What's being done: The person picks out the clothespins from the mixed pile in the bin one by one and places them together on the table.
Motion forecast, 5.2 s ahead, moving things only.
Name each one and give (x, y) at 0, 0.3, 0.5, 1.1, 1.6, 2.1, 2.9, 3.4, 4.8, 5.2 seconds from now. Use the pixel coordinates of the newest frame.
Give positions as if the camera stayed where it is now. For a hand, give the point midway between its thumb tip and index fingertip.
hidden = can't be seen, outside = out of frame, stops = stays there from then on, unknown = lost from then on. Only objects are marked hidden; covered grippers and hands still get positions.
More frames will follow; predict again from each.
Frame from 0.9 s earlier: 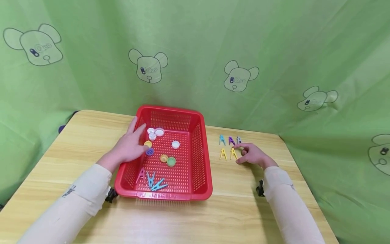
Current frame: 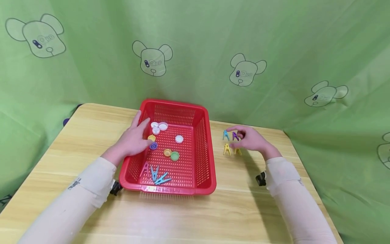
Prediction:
right hand: (237, 138) (225, 133) (217, 131) (189, 131) (170, 140) (160, 159) (159, 167) (160, 168) (158, 164) (158, 162)

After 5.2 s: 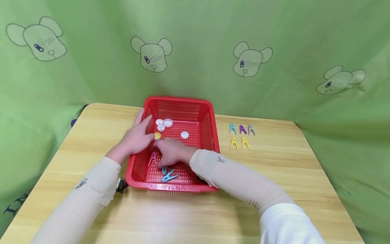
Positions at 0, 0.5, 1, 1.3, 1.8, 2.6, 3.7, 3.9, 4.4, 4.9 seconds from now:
pink clothespin: (152, 159) (152, 158) (152, 157) (152, 157) (154, 155) (160, 148) (177, 134) (184, 132) (197, 128) (213, 124)
right hand: (164, 159) (167, 159) (165, 158) (165, 157) (166, 156) (173, 150) (190, 136) (197, 133) (210, 129) (226, 126)

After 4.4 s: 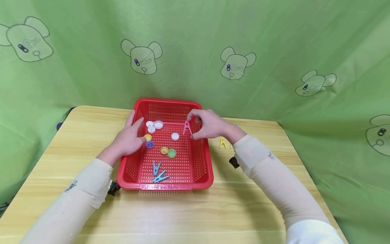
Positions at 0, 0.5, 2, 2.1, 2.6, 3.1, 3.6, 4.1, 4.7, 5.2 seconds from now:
pink clothespin: (187, 127) (203, 124) (235, 134) (236, 135) (239, 136) (242, 139) stops
right hand: (200, 129) (215, 126) (246, 135) (247, 137) (250, 138) (253, 140) (253, 142) (252, 143) (249, 137) (237, 127)

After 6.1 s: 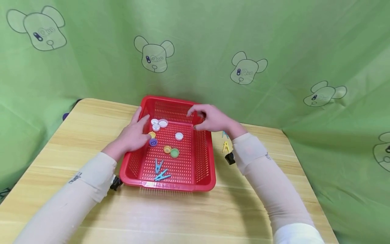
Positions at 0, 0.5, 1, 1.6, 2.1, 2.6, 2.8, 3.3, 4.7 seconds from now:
light blue clothespin: (158, 166) (158, 166) (158, 166) (158, 166) (158, 166) (158, 166) (157, 166) (155, 163) (159, 143)
right hand: (201, 122) (181, 132) (170, 145) (168, 157) (169, 160) (169, 161) (169, 161) (168, 160) (175, 144)

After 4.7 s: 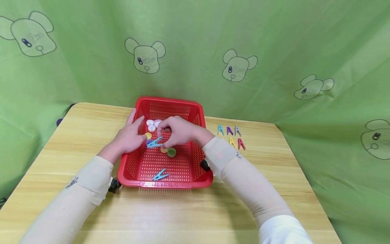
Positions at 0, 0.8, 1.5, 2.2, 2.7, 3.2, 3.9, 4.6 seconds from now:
light blue clothespin: (155, 143) (170, 131) (188, 130) (210, 136) (223, 145) (225, 154) (225, 157) (221, 159)
right hand: (171, 143) (187, 134) (204, 134) (223, 143) (233, 151) (236, 160) (234, 163) (231, 166)

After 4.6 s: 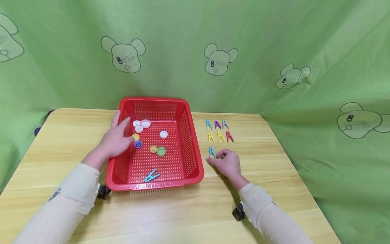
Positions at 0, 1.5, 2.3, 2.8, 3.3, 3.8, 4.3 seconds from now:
right hand: (221, 158) (189, 136) (162, 149) (163, 161) (164, 168) (165, 171) (167, 171)

